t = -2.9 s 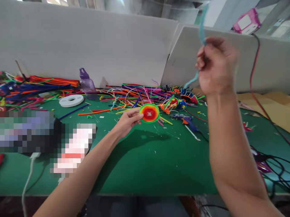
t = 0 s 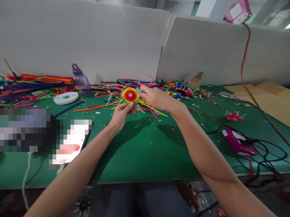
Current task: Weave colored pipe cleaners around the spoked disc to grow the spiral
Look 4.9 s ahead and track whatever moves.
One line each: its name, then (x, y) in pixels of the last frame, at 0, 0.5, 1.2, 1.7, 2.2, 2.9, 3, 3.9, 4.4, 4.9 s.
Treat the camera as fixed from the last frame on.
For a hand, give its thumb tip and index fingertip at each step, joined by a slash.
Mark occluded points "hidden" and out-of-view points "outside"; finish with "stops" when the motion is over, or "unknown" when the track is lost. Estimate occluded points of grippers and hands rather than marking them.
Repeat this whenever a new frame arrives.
rainbow woven spoked disc: (130, 95) (132, 96) (130, 95) (132, 96) (131, 95) (136, 89) (134, 89) (139, 102) (141, 106) (138, 101)
light blue pipe cleaner: (150, 98) (148, 106) (147, 105) (151, 101) (148, 102) (150, 97) (148, 97) (154, 87) (153, 95) (160, 78)
left hand: (135, 103)/(136, 105) (137, 105)/(137, 108) (136, 105)/(135, 106) (137, 105)/(136, 108) (136, 105)/(135, 106) (130, 100)/(128, 99) (132, 102)/(131, 101) (140, 109)/(138, 111) (142, 113)/(139, 114) (141, 110)/(140, 109)
right hand: (140, 95)/(141, 98) (139, 109)/(144, 115) (143, 108)/(147, 113) (151, 102)/(158, 106) (149, 100)/(149, 102) (142, 90)/(141, 90) (140, 91)/(139, 91) (144, 89)/(143, 90) (141, 100)/(143, 101) (150, 76)/(149, 74)

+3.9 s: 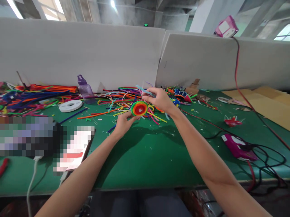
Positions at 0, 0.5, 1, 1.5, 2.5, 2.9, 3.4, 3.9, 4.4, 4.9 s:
rainbow woven spoked disc: (140, 109) (142, 113) (139, 109) (135, 106) (142, 111) (138, 108) (135, 106) (141, 111) (144, 113) (146, 109)
light blue pipe cleaner: (153, 96) (153, 102) (158, 87) (153, 114) (154, 116) (152, 113) (152, 110) (156, 108) (154, 113) (156, 111)
left hand: (141, 116)/(139, 117) (142, 119)/(140, 120) (142, 116)/(141, 116) (140, 113)/(139, 114) (145, 120)/(143, 117) (141, 117)/(139, 115) (139, 115)/(137, 113) (144, 122)/(142, 119) (145, 124)/(144, 120) (144, 117)/(140, 111)
right hand: (144, 97)/(143, 98) (142, 108)/(143, 108) (149, 87)/(148, 84) (150, 115)/(152, 119) (149, 118)/(151, 121) (155, 113)/(154, 116) (155, 109)/(159, 114) (158, 107)/(159, 110) (153, 111)/(153, 115) (151, 111)/(158, 118)

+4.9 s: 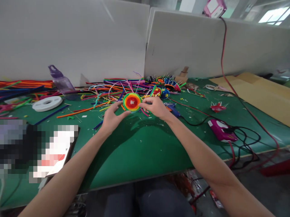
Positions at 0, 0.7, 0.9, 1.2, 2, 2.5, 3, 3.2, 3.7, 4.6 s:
rainbow woven spoked disc: (132, 102) (130, 98) (129, 98) (127, 99) (127, 100) (130, 103) (136, 110) (138, 114) (140, 115) (144, 131)
light blue pipe cleaner: (143, 104) (138, 106) (137, 106) (135, 108) (139, 103) (148, 99) (150, 101) (152, 108) (154, 108) (153, 121)
left hand: (130, 111)/(126, 105) (130, 107)/(130, 108) (128, 107)/(127, 109) (127, 106)/(124, 110) (124, 108)/(123, 110) (127, 110)/(127, 113) (131, 116)/(130, 119) (134, 120)/(131, 123) (134, 121)/(133, 125) (136, 134)/(134, 138)
right hand: (137, 104)/(145, 110) (134, 102)/(140, 111) (133, 104)/(139, 111) (135, 107)/(136, 110) (140, 102)/(142, 106) (153, 92)/(150, 94) (152, 95)/(145, 96) (150, 101)/(146, 101) (151, 100)/(152, 97) (143, 111)/(143, 107)

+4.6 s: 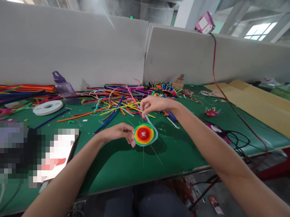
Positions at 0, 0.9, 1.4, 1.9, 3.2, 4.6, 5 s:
rainbow woven spoked disc: (145, 134) (147, 136) (147, 134) (147, 132) hidden (126, 104) (131, 105)
light blue pipe cleaner: (152, 125) (148, 121) (140, 120) (144, 116) hidden (120, 111) (123, 110)
left hand: (137, 137)/(135, 142) (139, 140)/(137, 144) (140, 138)/(136, 142) (140, 136)/(139, 139) (137, 128)/(135, 132) (125, 112)/(127, 115) (130, 115)/(132, 120)
right hand: (144, 115)/(144, 112) (135, 113)/(136, 113) (129, 119)/(130, 118) (135, 107)/(135, 104) (127, 119)/(125, 122) (133, 119)/(132, 124) (132, 118)/(133, 117)

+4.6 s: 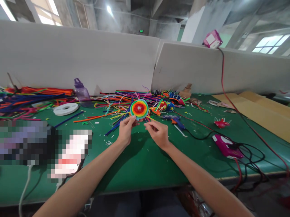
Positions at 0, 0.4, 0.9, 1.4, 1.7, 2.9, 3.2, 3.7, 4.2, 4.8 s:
rainbow woven spoked disc: (139, 109) (143, 110) (150, 110) (155, 108) (150, 111) (145, 114) (144, 114) (155, 107) (143, 118) (144, 117)
light blue pipe cleaner: (133, 115) (136, 115) (142, 114) (142, 110) (141, 119) (140, 119) (140, 120) (162, 109) (151, 115) (151, 115)
left hand: (138, 116)/(139, 119) (142, 119)/(143, 124) (150, 122)/(150, 121) (143, 119)/(142, 119) (151, 126)/(149, 129) (149, 122)/(145, 128) (149, 122)/(145, 129) (128, 112)/(129, 107) (139, 116)/(139, 109) (140, 116)/(139, 109)
right hand: (145, 123)/(143, 128) (144, 122)/(144, 122) (152, 120)/(152, 121) (157, 118)/(157, 120) (153, 120)/(154, 122) (149, 125)/(150, 126) (148, 125)/(149, 126) (157, 116)/(158, 120) (149, 123)/(152, 127) (151, 121)/(152, 125)

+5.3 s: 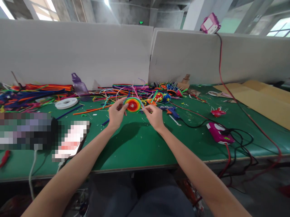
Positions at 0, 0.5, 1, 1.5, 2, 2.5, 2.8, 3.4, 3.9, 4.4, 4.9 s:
light blue pipe cleaner: (141, 103) (144, 102) (145, 103) (145, 103) (143, 104) (144, 103) (144, 102) (146, 100) (143, 103) (143, 109) (142, 111)
left hand: (129, 103)/(128, 98) (134, 109)/(132, 99) (131, 107)/(130, 98) (136, 109)/(133, 112) (137, 111)/(135, 111) (137, 109)/(133, 112) (136, 109)/(131, 112) (136, 108)/(130, 113) (135, 108)/(129, 112) (138, 110)/(135, 111) (141, 113)/(139, 112)
right hand: (143, 108)/(144, 112) (146, 105)/(146, 109) (145, 105)/(146, 108) (144, 108)/(145, 110) (141, 109)/(143, 111) (142, 108)/(144, 110) (146, 107)/(147, 110) (150, 105)/(152, 107) (145, 108)/(146, 109) (143, 109)/(143, 111) (141, 110)/(142, 110)

